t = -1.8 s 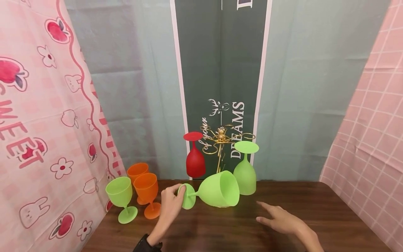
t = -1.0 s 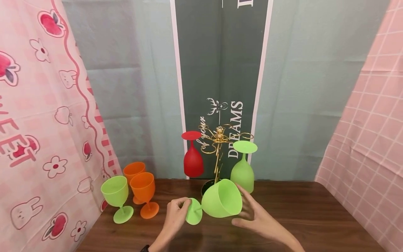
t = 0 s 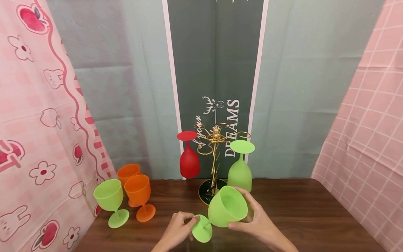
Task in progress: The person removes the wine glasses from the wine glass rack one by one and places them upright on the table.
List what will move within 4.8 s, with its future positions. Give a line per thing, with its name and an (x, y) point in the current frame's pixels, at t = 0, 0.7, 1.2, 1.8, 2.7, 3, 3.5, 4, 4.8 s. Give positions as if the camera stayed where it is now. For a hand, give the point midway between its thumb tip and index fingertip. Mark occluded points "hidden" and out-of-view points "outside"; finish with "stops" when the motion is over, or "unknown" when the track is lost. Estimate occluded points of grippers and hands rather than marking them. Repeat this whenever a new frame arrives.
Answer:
green plastic wine glass: (222, 211) (241, 209) (271, 194) (281, 196) (287, 189) (289, 186) (291, 185) stops
left hand: (205, 224) (198, 219) (192, 215) (194, 217) (195, 219) (196, 219) (197, 221) (201, 222) (250, 155)
right hand: (234, 207) (250, 204) (280, 187) (291, 187) (297, 185) (299, 187) (299, 192) (293, 204) (274, 221)

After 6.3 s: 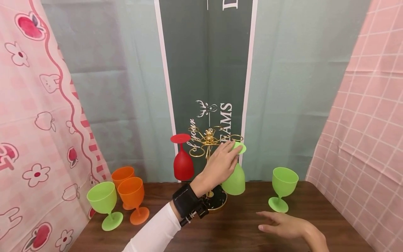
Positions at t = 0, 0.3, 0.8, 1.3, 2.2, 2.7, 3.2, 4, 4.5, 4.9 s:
green plastic wine glass: (235, 174) (235, 175) (234, 179) (228, 180) (228, 176) stops

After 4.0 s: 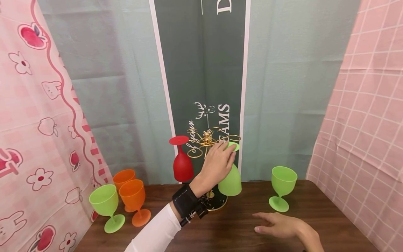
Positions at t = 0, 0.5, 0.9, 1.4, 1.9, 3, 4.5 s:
green plastic wine glass: (230, 174) (230, 174) (228, 173) (230, 173) (233, 172) (233, 173) (236, 181)
left hand: (241, 150) (240, 149) (238, 149) (236, 150) (234, 151) (230, 153) (228, 162)

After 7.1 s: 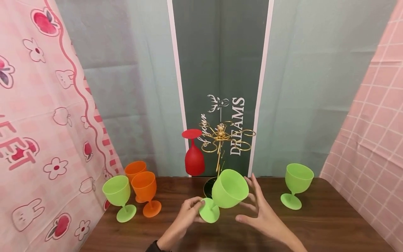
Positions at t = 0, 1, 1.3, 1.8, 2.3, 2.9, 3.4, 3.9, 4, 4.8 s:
green plastic wine glass: (225, 194) (228, 212) (238, 204) (267, 187) (279, 196) (284, 203) (296, 204) (306, 203) (308, 203) (314, 199)
left hand: (211, 205) (217, 221) (215, 216) (211, 214) stops
right hand: (250, 196) (235, 211) (247, 200) (278, 184) (289, 190) (293, 199) (304, 200) (311, 202) (313, 201) (319, 194)

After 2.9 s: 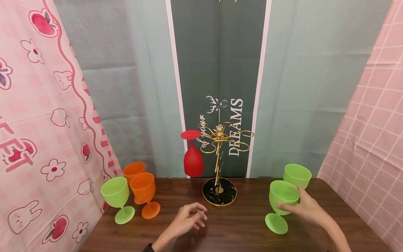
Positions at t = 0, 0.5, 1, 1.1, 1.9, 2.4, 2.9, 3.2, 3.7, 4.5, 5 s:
green plastic wine glass: (282, 203) (294, 203) (304, 202) (306, 202) (312, 198) stops
left hand: (210, 215) (209, 216) (209, 215) (209, 215) (209, 215) (208, 213) (205, 212) (202, 209) (187, 185) (198, 137) (202, 138)
right hand: (292, 199) (302, 200) (309, 201) (311, 200) (317, 194) (323, 196) (295, 217) (258, 214) (247, 222) (252, 237) (252, 238)

